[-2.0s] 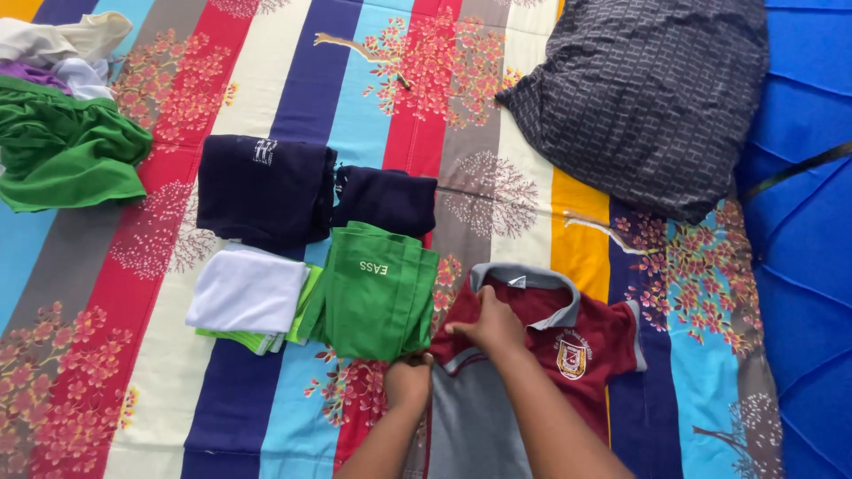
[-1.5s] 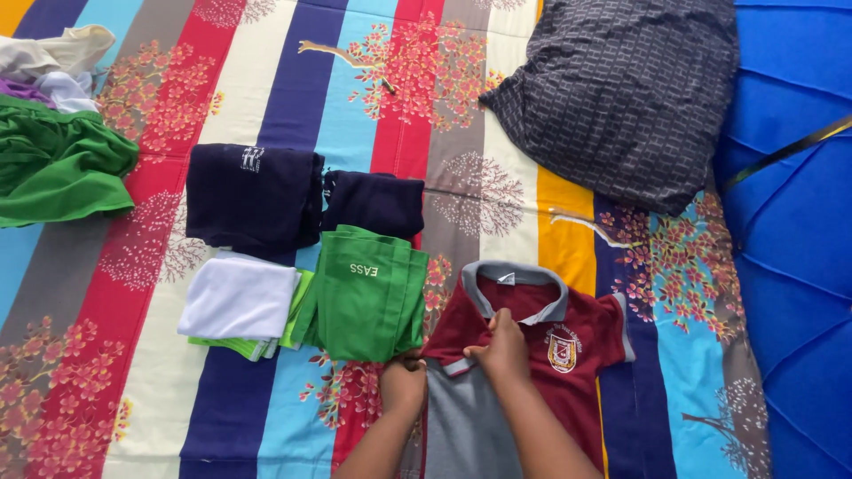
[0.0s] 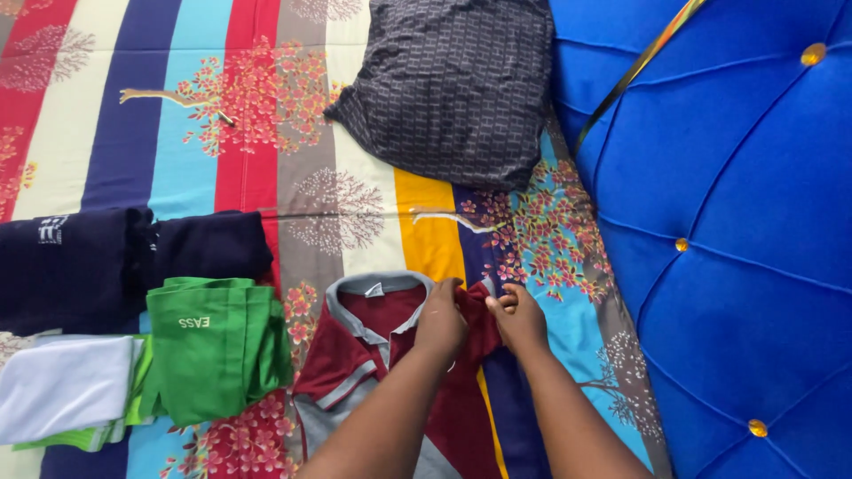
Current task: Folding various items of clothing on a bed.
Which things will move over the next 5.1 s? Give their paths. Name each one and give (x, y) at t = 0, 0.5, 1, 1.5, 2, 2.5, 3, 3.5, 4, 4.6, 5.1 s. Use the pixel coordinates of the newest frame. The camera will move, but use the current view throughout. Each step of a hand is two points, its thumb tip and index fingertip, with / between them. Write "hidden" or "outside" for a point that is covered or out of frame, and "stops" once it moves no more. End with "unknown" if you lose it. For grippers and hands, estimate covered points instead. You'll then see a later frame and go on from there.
maroon and grey polo shirt: (397, 399) (406, 389) (399, 387) (404, 395) (400, 404) (393, 407) (401, 409) (403, 410) (391, 374) (402, 350) (396, 334)
left hand: (451, 305)/(458, 281) (462, 292)/(460, 267) (505, 307)/(513, 284) (437, 337)/(450, 309) (425, 390)/(433, 346) (366, 441)/(364, 387) outside/(295, 452) outside (324, 422)/(323, 411) (335, 360)/(323, 341) (331, 340)/(303, 311)
right hand: (488, 302)/(506, 288) (522, 286)/(527, 295) (510, 340)/(523, 331) (489, 372)/(485, 363) (472, 375)/(481, 330) (458, 418)/(486, 391) (499, 477)/(507, 455) (492, 471)/(513, 457) (492, 399)/(492, 393) (479, 328)/(482, 322) (464, 292)/(471, 281)

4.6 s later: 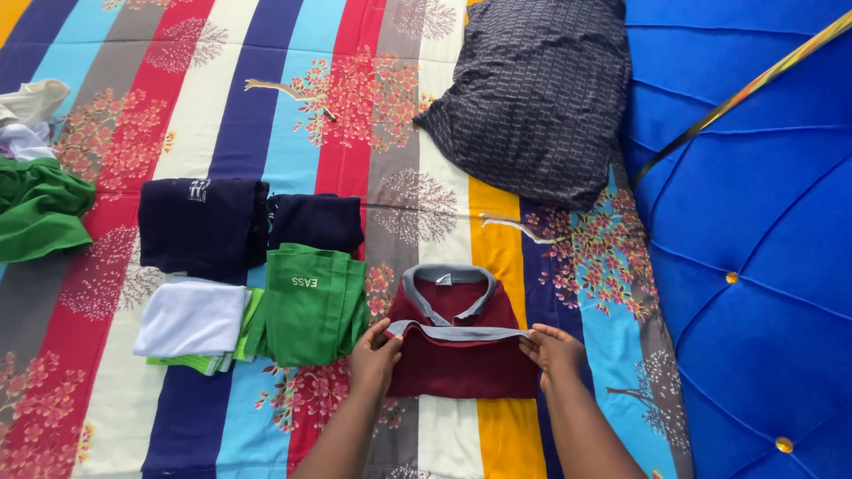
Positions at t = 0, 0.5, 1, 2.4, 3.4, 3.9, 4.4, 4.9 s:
maroon and grey polo shirt: (459, 341) (456, 325) (446, 314) (450, 323) (403, 315) (397, 316) (409, 338) (424, 331)
left hand: (400, 338)/(389, 321) (401, 319)/(377, 291) (421, 325)/(417, 288) (431, 331)/(416, 287) (380, 348)/(381, 314) (384, 354)/(358, 318) (402, 347)/(378, 340) (399, 326)/(384, 317)
right hand: (531, 332)/(534, 327) (521, 297)/(527, 289) (434, 314)/(437, 280) (489, 307)/(529, 283) (391, 332)/(414, 300) (405, 327)/(415, 303) (415, 327)/(419, 325) (429, 326)/(447, 317)

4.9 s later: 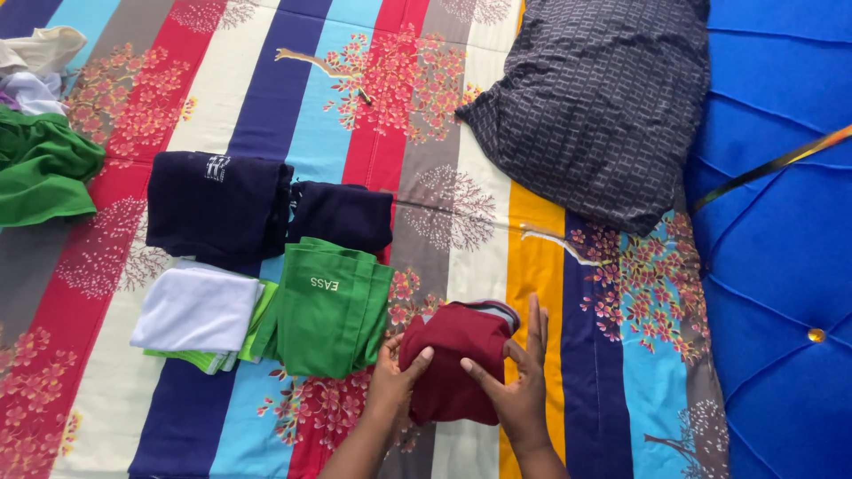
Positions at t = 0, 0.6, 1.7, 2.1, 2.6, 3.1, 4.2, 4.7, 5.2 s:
maroon and grey polo shirt: (455, 362) (461, 371) (244, 306) (230, 293) (224, 297) (226, 293) (213, 295) (212, 285) (212, 285)
left hand: (427, 350)/(408, 335) (450, 374)/(434, 344) (155, 307)/(152, 278) (119, 290)/(106, 256) (174, 298)/(160, 253) (158, 292)/(152, 251) (138, 315)/(88, 279) outside/(78, 462) outside
right hand: (465, 363)/(487, 355) (462, 388)/(489, 337) (225, 342)/(260, 256) (224, 321)/(240, 265) (115, 303)/(124, 261) (149, 296)/(177, 253) (168, 329)/(177, 269) outside/(121, 419) outside

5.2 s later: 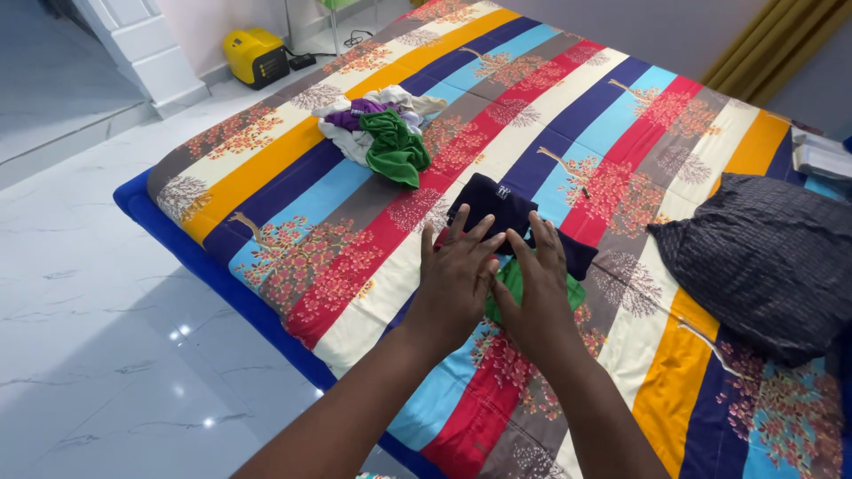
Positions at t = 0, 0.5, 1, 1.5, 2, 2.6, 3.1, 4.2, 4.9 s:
green shorts: (395, 148) (395, 148) (395, 148) (395, 148) (395, 148) (387, 137) (386, 133) (362, 122) (387, 195)
left hand: (493, 263)/(500, 235) (349, 209)/(363, 185) (273, 143)/(292, 133) (313, 131)/(325, 123) (337, 118)/(344, 113) (358, 111)/(363, 110) (357, 116)/(355, 118) (332, 121)/(355, 79) (361, 164)/(361, 163)
right hand: (495, 281)/(509, 231) (371, 221)/(392, 173) (300, 161)/(315, 116) (331, 147)/(340, 116) (347, 144)/(359, 123) (357, 147)/(365, 133) (356, 132)/(364, 130) (384, 100)/(377, 118) (363, 172)/(372, 161)

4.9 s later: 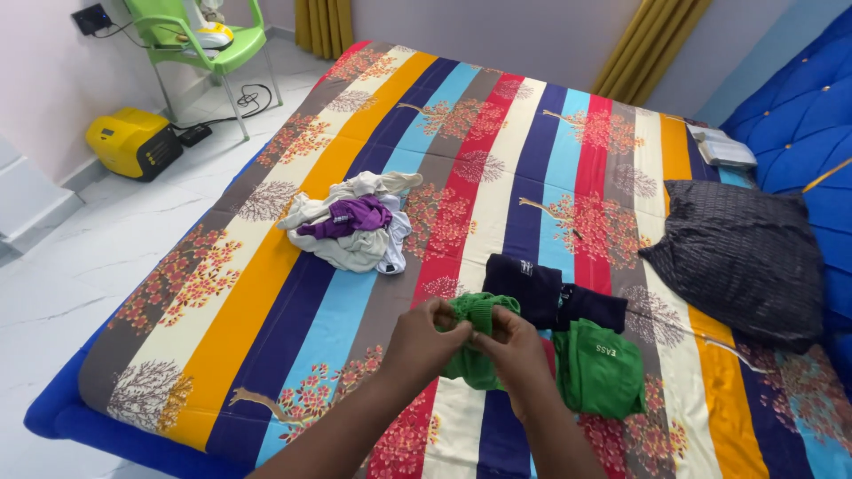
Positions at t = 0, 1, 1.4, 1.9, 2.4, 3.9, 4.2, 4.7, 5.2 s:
green shorts: (479, 338) (474, 422) (555, 435) outside outside (657, 405) (678, 394) (580, 414) (686, 426)
left hand: (468, 326)/(451, 316) (478, 396)/(484, 398) (535, 450)/(559, 409) (685, 457)/(667, 453) outside (667, 348)/(644, 355) (656, 341)/(632, 354) (662, 368)/(637, 378) (737, 406)/(739, 390)
right hand: (469, 333)/(469, 312) (512, 447)/(513, 412) (583, 407)/(574, 395) outside/(738, 458) (758, 472)/(713, 450) (803, 429)/(796, 409) outside outside (785, 450)/(794, 400)

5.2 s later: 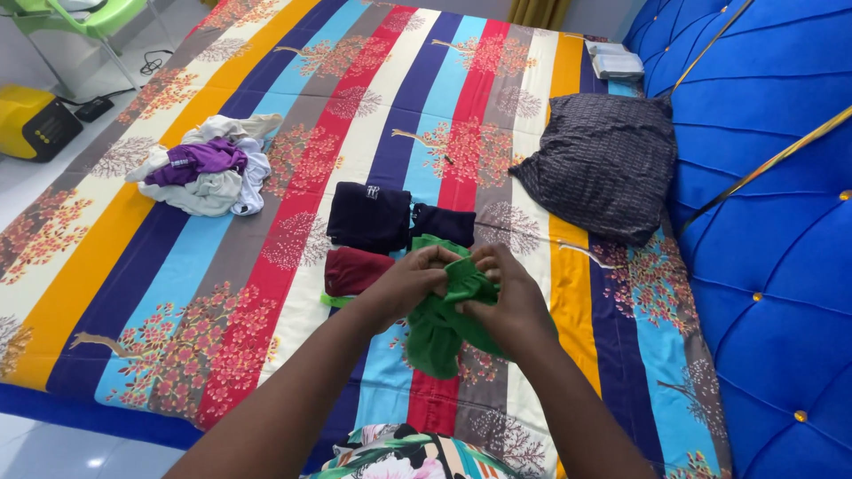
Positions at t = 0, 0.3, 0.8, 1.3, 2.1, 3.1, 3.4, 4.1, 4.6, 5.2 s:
green shorts: (450, 311) (453, 303) (459, 302) (464, 308) (438, 305) (421, 289) (419, 303) (418, 314) (459, 271) (461, 306)
left hand: (449, 280)/(462, 267) (437, 286)/(457, 261) (400, 274)/(385, 258) (411, 250)/(431, 255) (419, 231)/(454, 246) (361, 222)/(412, 228) (394, 253)/(438, 264) (381, 254)/(410, 266) (367, 238)/(388, 240) (432, 233)/(482, 265)
right hand: (460, 308)/(474, 264) (488, 274)/(480, 266) (508, 255)/(501, 252) (517, 268)/(515, 267) (443, 304)/(443, 268) (508, 266)/(506, 244) (442, 297)/(430, 281) (451, 299)/(445, 273) (559, 264)/(571, 248) (456, 305)/(476, 268)

